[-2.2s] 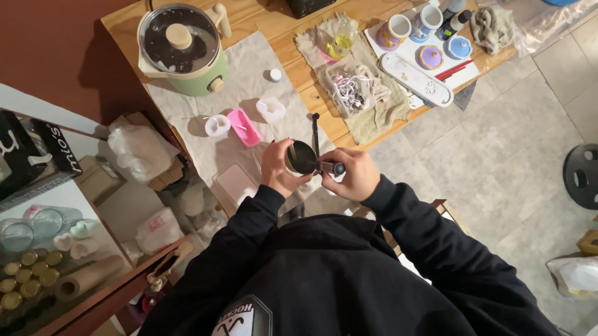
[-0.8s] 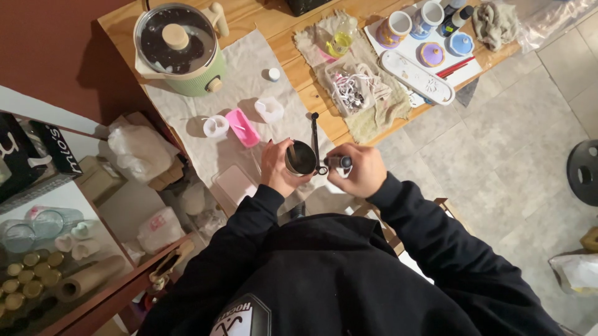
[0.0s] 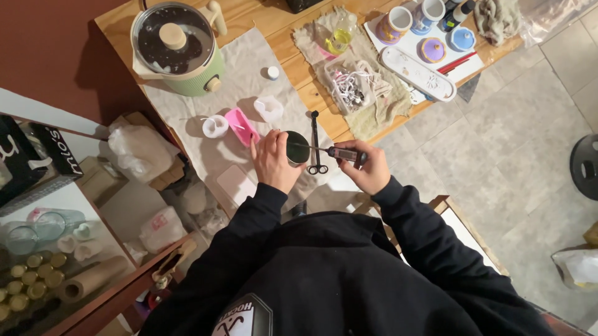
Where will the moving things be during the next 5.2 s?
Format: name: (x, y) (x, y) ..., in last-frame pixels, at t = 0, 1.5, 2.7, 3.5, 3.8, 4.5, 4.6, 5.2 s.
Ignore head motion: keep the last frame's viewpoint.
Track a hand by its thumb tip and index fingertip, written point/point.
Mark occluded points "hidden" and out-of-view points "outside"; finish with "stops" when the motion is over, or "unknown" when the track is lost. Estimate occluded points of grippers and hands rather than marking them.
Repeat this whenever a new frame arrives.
digital probe thermometer: (343, 154) (323, 145) (320, 146) (298, 152) (285, 153) (278, 139) (278, 136) (277, 128)
wooden stirring stick: hidden (288, 137) (288, 137) (304, 142) (301, 145) (310, 145) (306, 141) (306, 147)
left hand: (305, 162)/(287, 134) (304, 195)/(304, 186) (306, 196)/(299, 185) (301, 157)/(299, 146) (294, 152)/(288, 145) (271, 139)/(267, 125) (270, 135)/(267, 121) (272, 125)/(270, 112)
right hand: (342, 160)/(337, 148) (319, 152)/(317, 139) (318, 154)/(316, 141) (307, 132)/(302, 126) (300, 138)/(296, 130) (316, 145)/(313, 142) (314, 143)/(311, 140) (315, 152)/(313, 150)

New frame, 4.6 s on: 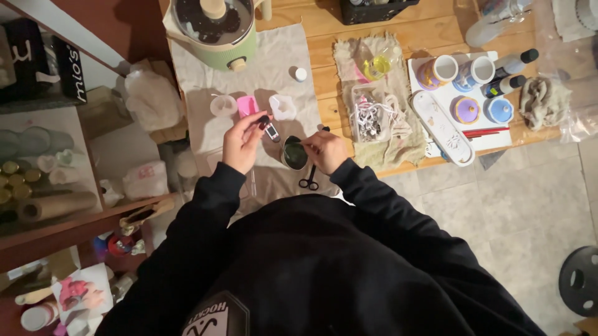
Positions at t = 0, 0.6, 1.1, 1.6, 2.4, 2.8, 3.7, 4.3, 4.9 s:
digital probe thermometer: (270, 130) (269, 121) (277, 123) (281, 126) (281, 123) (280, 124) (278, 122) (279, 123) (288, 160)
wooden stirring stick: (297, 144) (295, 150) (299, 158) (298, 161) hidden hidden hidden hidden hidden
left hand: (262, 126)/(265, 112) (265, 116)/(268, 104) (274, 124)/(278, 108) (278, 127)/(283, 112) (278, 123)/(283, 108) (278, 122)/(282, 107) (277, 124)/(280, 108) (277, 125)/(281, 110) (286, 164)/(289, 150)
right hand: (305, 148)/(303, 144) (303, 156)/(302, 154) (304, 161)/(303, 159) (304, 163)/(302, 159) (301, 165)/(300, 163) (300, 165)/(299, 163) (300, 162)/(302, 161) (300, 154)/(301, 154) (301, 158)/(300, 155)

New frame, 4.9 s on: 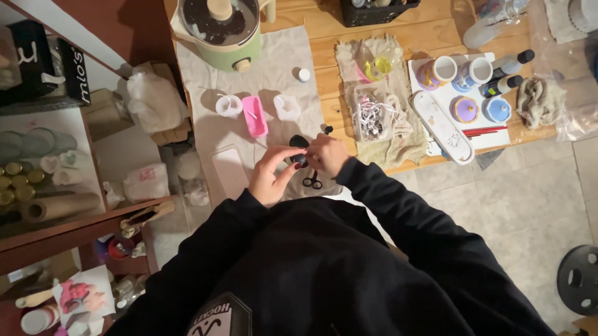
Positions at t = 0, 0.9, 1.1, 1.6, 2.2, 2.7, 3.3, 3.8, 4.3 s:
left hand: (297, 164)/(300, 150) (299, 165)/(301, 150) (298, 166)/(301, 151) (296, 164)/(299, 149) (292, 161)/(295, 146) (293, 162)/(295, 147) (292, 161)/(294, 146) (290, 159)/(292, 144) (289, 155)/(291, 140)
right hand: (309, 159)/(308, 156) (308, 145)/(306, 143) (309, 155)/(306, 152) (310, 151)/(309, 147) (305, 156)/(305, 153) (306, 158)/(308, 157) (305, 153)/(306, 149) (309, 153)/(309, 149) (311, 159)/(309, 159)

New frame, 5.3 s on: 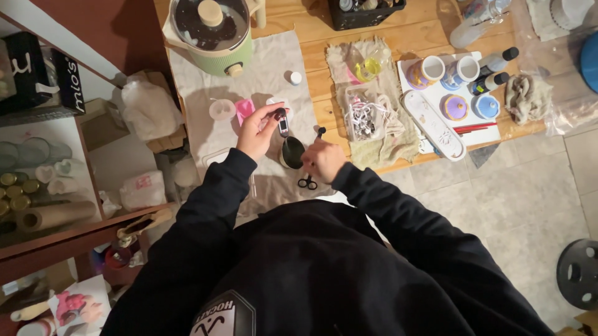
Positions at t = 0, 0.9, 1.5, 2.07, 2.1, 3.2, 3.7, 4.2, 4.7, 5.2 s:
digital probe thermometer: (282, 122) (277, 149) stops
wooden stirring stick: (302, 165) hidden hidden (301, 152) (298, 147) hidden (301, 146) (296, 142) (296, 145) (297, 157)
left hand: (278, 116)/(283, 105) (273, 153)/(276, 140) stops
right hand: (307, 164)/(306, 161) (307, 156)/(305, 152) (306, 156)/(304, 153) (309, 158)/(305, 155) (307, 155)/(304, 152) (307, 163)/(306, 161) (308, 154)/(306, 152) (303, 150)/(302, 146) (304, 151)/(303, 149) (303, 158)/(304, 158)

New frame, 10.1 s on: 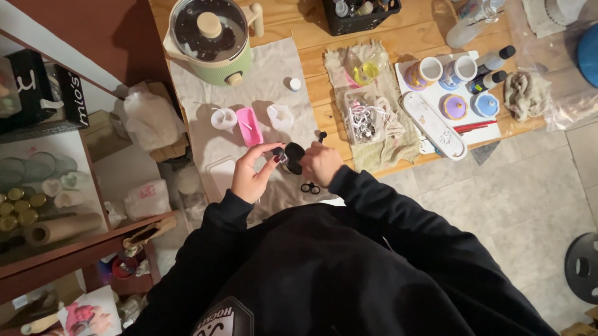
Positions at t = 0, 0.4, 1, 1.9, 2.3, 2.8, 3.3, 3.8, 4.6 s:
digital probe thermometer: (280, 154) (280, 154) (280, 154) (278, 146) (279, 125) (278, 136) (279, 136) (280, 139) (278, 149)
wooden stirring stick: (299, 162) (299, 161) (300, 155) (299, 153) (299, 153) (299, 149) (294, 158) (299, 158) (295, 151)
left hand: (277, 157)/(280, 144) (277, 157)/(280, 144) (278, 157)/(281, 144) (276, 149)/(279, 135) (276, 119)/(281, 109) (275, 136)/(277, 124) (277, 139)/(280, 126) (278, 143)/(280, 129) (277, 152)/(279, 138)
right hand: (306, 167)/(308, 166) (308, 165)/(309, 165) (307, 162)/(305, 160) (308, 166)/(309, 166) (304, 161)/(307, 159) (305, 154)/(304, 152) (301, 164)/(300, 161) (307, 164)/(306, 162) (305, 164)/(302, 157)

